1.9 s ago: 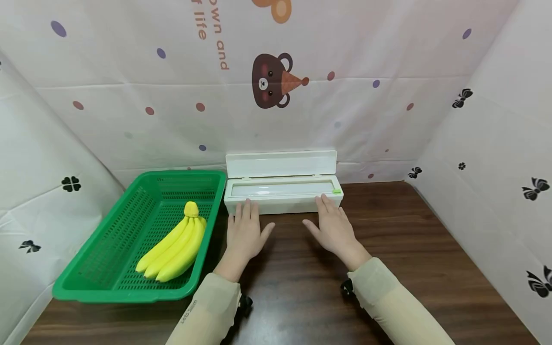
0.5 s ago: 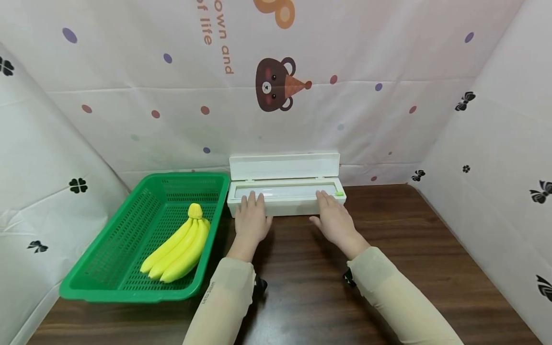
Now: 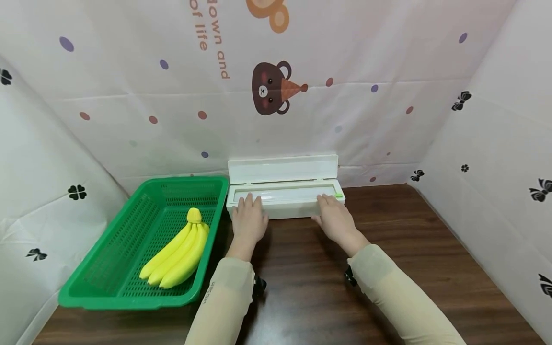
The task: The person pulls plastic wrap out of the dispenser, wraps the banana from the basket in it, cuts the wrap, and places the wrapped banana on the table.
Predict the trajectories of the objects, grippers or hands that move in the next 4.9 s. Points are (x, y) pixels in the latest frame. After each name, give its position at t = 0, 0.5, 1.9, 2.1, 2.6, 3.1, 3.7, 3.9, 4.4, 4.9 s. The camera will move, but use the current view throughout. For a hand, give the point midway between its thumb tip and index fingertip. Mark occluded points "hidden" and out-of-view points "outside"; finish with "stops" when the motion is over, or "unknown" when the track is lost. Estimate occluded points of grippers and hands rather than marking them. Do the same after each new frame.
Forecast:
left hand: (264, 206) (259, 205) (253, 204) (254, 204) (253, 201) (251, 201) (252, 201) stops
right hand: (319, 207) (318, 206) (310, 200) (310, 199) (304, 198) (300, 198) (305, 196) (307, 195) (312, 192) (323, 191)

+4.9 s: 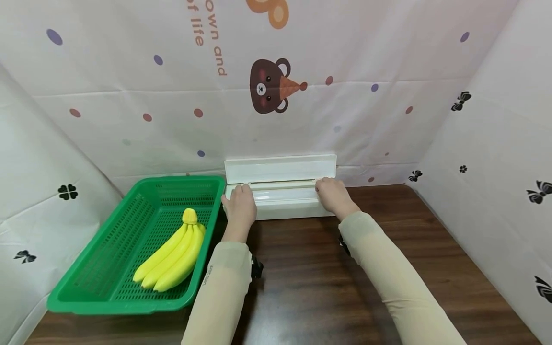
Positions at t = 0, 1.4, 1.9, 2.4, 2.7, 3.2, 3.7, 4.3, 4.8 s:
left hand: (250, 197) (245, 202) (240, 201) (237, 197) (237, 195) (238, 193) (238, 192) (240, 188) (238, 185)
right hand: (321, 191) (327, 192) (326, 191) (326, 188) (327, 185) (327, 183) (328, 181) (329, 179) (332, 176)

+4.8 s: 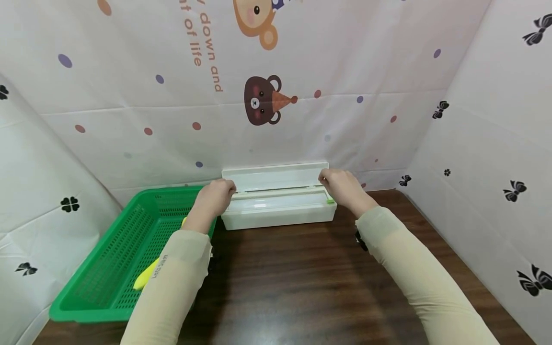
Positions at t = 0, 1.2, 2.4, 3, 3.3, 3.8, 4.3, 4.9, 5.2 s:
left hand: (235, 193) (232, 184) (228, 182) (229, 182) (229, 182) (228, 182) stops
right hand: (323, 181) (324, 175) (317, 179) (327, 180) (329, 180) (330, 179) (333, 184) stops

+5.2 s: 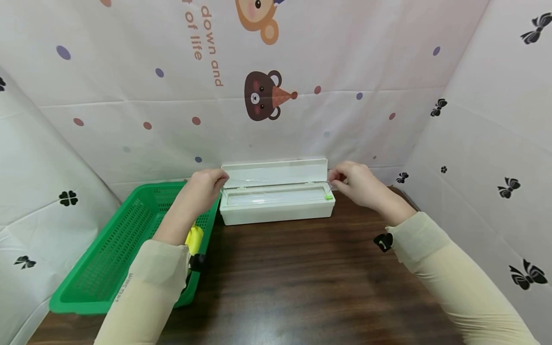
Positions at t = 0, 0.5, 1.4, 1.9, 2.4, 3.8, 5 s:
left hand: (227, 182) (224, 187) (222, 182) (221, 179) (220, 176) (212, 172) (207, 168)
right hand: (334, 183) (335, 176) (336, 167) (340, 166) (343, 163) (344, 164) (341, 169)

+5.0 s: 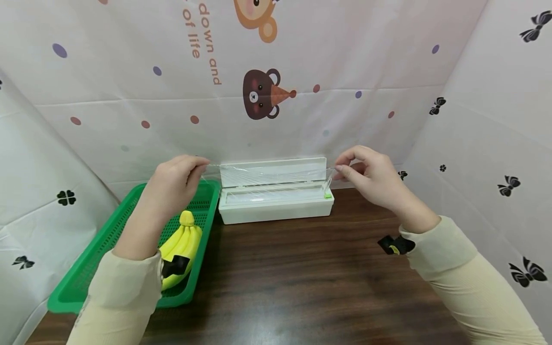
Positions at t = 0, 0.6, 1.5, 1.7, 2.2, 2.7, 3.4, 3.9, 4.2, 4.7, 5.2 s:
clear plastic wrap: (274, 180) (273, 180) (276, 175) (275, 171) (273, 160) (273, 156) (274, 152) (274, 149) (275, 147) (274, 153) (274, 176)
left hand: (205, 167) (203, 168) (206, 165) (206, 161) (206, 137) (206, 130) (204, 121) (202, 115) (200, 110) (196, 117) (184, 150)
right hand: (340, 168) (343, 171) (350, 145) (347, 135) (342, 119) (346, 115) (349, 110) (353, 104) (355, 100) (363, 110) (363, 169)

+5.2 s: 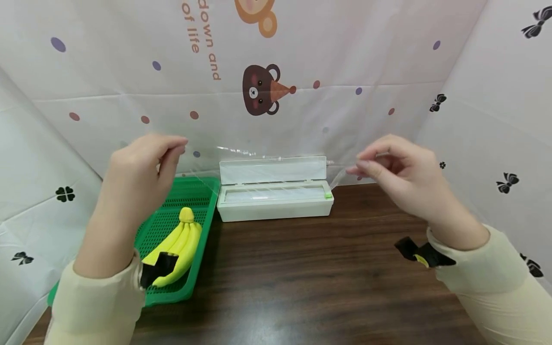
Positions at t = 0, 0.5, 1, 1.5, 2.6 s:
clear plastic wrap: (274, 172) (279, 213) (281, 235) (282, 252) (279, 265)
left hand: (184, 145) (187, 210) (203, 262) (208, 304) (215, 329)
right hand: (363, 165) (381, 242) (389, 264) (384, 295) (369, 315)

